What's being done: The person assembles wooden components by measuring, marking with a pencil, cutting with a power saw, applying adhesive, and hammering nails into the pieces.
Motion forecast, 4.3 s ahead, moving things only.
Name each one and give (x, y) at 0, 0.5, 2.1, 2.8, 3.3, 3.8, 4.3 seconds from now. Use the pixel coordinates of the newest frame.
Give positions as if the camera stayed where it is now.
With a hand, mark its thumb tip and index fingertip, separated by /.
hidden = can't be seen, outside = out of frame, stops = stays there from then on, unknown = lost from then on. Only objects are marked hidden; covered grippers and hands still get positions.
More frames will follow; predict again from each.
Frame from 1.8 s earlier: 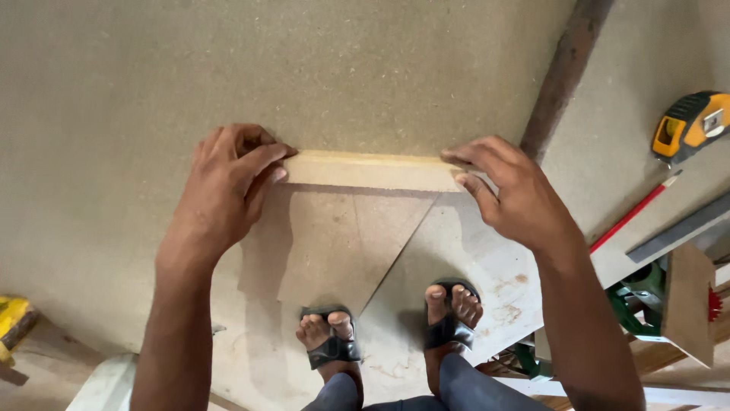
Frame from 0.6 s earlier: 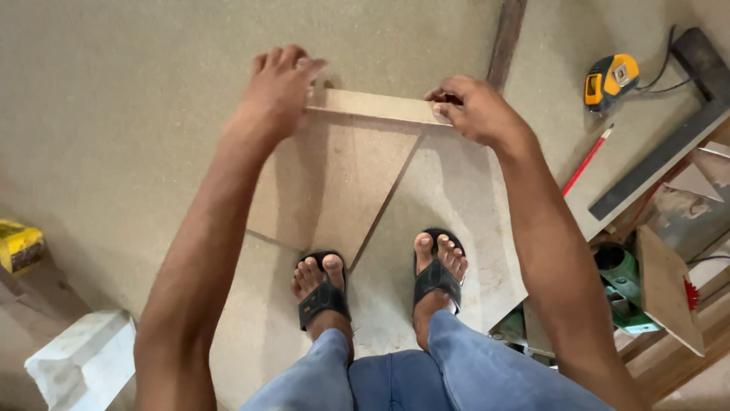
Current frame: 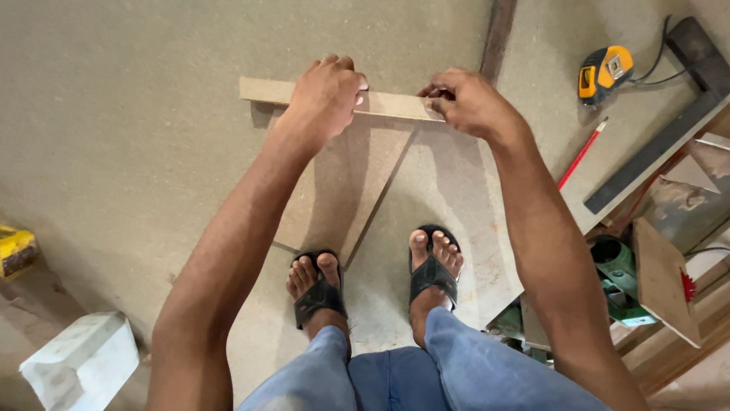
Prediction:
narrow wooden strip: (351, 102) (351, 95) (400, 83) (406, 61) (423, 91) (469, 147) (533, 218)
angled MDF board: (328, 183) (328, 183) (363, 155) (339, 101) (345, 65) (403, 117) (493, 159)
red pencil: (582, 154) (582, 154) (655, 169) (527, 51) (674, 175) (604, 333) (547, 282)
black try square: (673, 131) (673, 131) (689, 129) (540, 39) stops
hammer with dark wooden handle: (497, 39) (497, 39) (497, 39) (555, 16) (563, 4) outside outside
left hand: (349, 98)/(357, 93) (352, 92)/(358, 85) (325, 148)/(308, 114) (313, 77)/(293, 29) (325, 42)/outside (402, 96)/(413, 42) (517, 149)/(559, 117)
right hand: (432, 105)/(424, 96) (431, 101)/(426, 92) (639, 150)/(664, 154) (517, 54)/(566, 10) (645, 162)/(652, 148) (596, 301)/(607, 293) (542, 270)/(543, 260)

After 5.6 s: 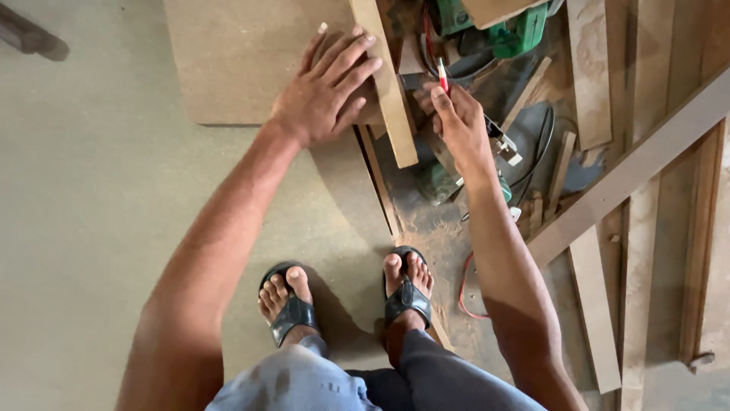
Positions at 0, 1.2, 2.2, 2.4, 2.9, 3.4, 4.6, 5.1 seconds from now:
narrow wooden strip: (381, 57) (369, 67) (378, 40) (368, 22) (359, 11) (355, 11) (356, 30) (364, 46)
angled MDF board: (271, 51) (256, 41) stops
red pencil: (444, 82) (404, 99) (419, 74) (406, 21) (387, 10) (379, 8) (379, 12) (421, 137)
left hand: (367, 95)/(379, 58) (354, 103)/(369, 72) (361, 86)/(379, 55) (363, 90)/(378, 58) (359, 92)/(372, 60) (357, 93)/(367, 62) (357, 89)/(373, 60) (356, 87)/(372, 60)
right hand: (438, 89)/(425, 88) (394, 104)/(393, 75) (399, 84)/(414, 54) (389, 31)/(406, 5) (375, 19)/outside (374, 22)/outside (375, 26)/outside (409, 140)/(406, 109)

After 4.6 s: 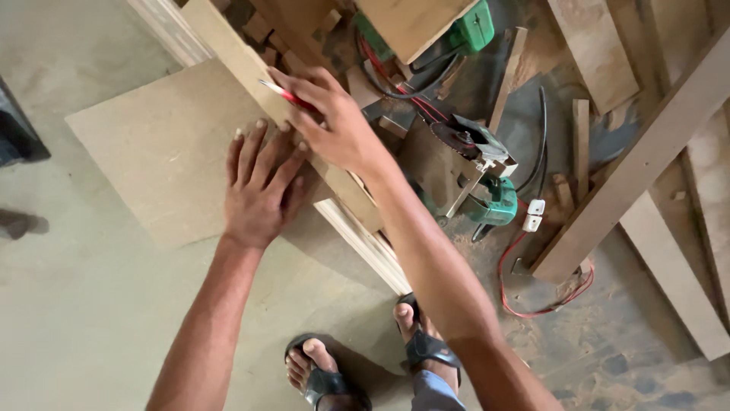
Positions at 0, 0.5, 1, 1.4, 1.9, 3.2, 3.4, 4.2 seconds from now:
narrow wooden strip: (283, 114) (297, 125) (313, 134) (309, 134) (309, 135) (313, 140) (313, 140) (317, 131)
red pencil: (293, 99) (380, 195) (391, 199) (389, 189) (390, 184) (408, 188) (412, 186) (397, 180)
left hand: (302, 172)/(305, 144) (300, 170)/(305, 143) (307, 176)/(309, 148) (309, 177)/(309, 148) (307, 176)/(307, 147) (316, 166)/(288, 133) (296, 172)/(270, 130) (336, 169)/(287, 98)
right hand: (294, 114)/(279, 74) (370, 201)/(357, 173) (372, 201)/(370, 186) (367, 202)/(367, 188) (367, 199)/(366, 184) (407, 174)/(384, 171) (410, 177)/(386, 172) (400, 193)/(393, 180)

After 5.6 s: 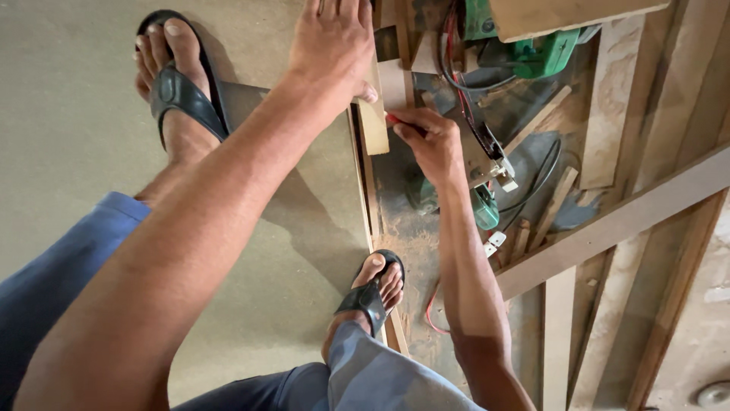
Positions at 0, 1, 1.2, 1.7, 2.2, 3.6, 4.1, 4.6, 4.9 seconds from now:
narrow wooden strip: (365, 40) (344, 6) outside outside outside outside outside outside outside
red pencil: (397, 121) outside outside outside outside outside (480, 30) (188, 159) (174, 51)
left hand: (370, 107)/outside (331, 43)/outside (324, 28)/outside (323, 27)/outside (313, 31)/outside (321, 62)/outside outside outside outside
right hand: (400, 130)/(396, 115) outside outside outside outside outside (442, 14)/outside (248, 164)/(201, 111) (466, 177)/(471, 165)

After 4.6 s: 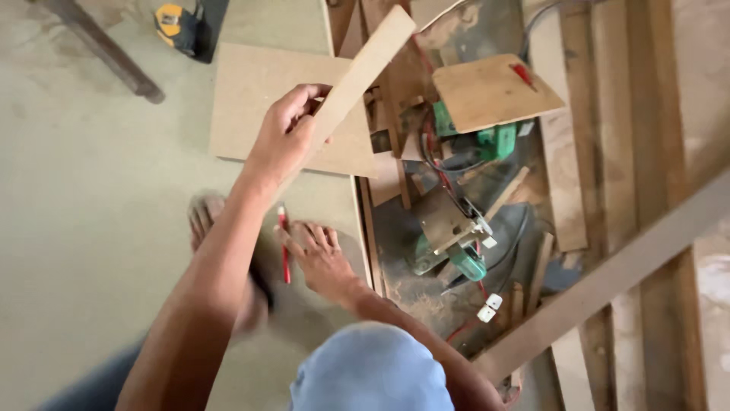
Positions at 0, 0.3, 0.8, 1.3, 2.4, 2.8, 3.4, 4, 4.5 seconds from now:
narrow wooden strip: (339, 103) (342, 120) (348, 130) (349, 136) (342, 129) (344, 128) (341, 128) (335, 126) (334, 128)
red pencil: (284, 244) (290, 198) stops
green handheld circular saw: (454, 234) (454, 234) (462, 209) (412, 186) (369, 139) (371, 140) (371, 141) (367, 136) (365, 132)
left hand: (318, 116)/(331, 93) (353, 136)/(344, 100) (379, 142)/(382, 109) (382, 154)/(379, 129) (388, 146)/(378, 121) (390, 145)/(380, 121) (388, 145)/(377, 118) (381, 141)/(371, 116) (380, 142)/(370, 120)
right hand: (313, 261)/(289, 227) (475, 264)/(478, 256) (499, 228)/(497, 222) (501, 242)/(501, 236) (455, 148)/(455, 152) (454, 145)/(454, 149) (453, 142)/(450, 146) (448, 134)/(449, 137) (447, 130)/(450, 145)

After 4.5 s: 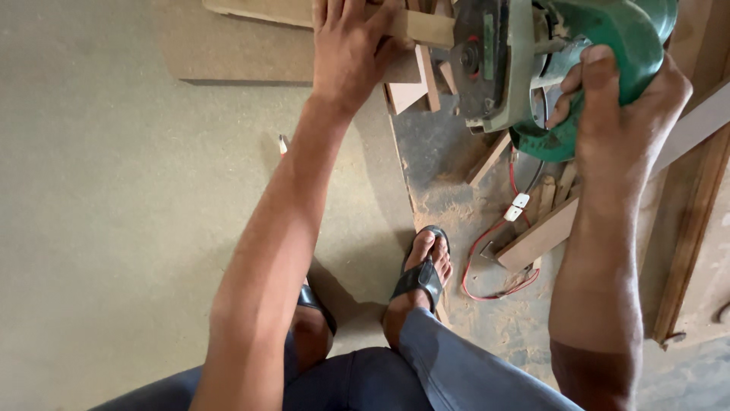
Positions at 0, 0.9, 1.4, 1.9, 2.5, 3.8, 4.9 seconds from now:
narrow wooden strip: (333, 15) (331, 18) (331, 25) (334, 33) (336, 43) (366, 40) (357, 49)
green handheld circular saw: (550, 64) (545, 56) (539, 50) (538, 49) (522, 109) (550, 174) (533, 99)
right hand: (595, 47)/(577, 71) (590, 40)/(573, 49) (589, 39)/(573, 50) (590, 41)/(573, 58) (563, 105)/(552, 100) (596, 180)/(584, 172) (569, 85)/(553, 102)

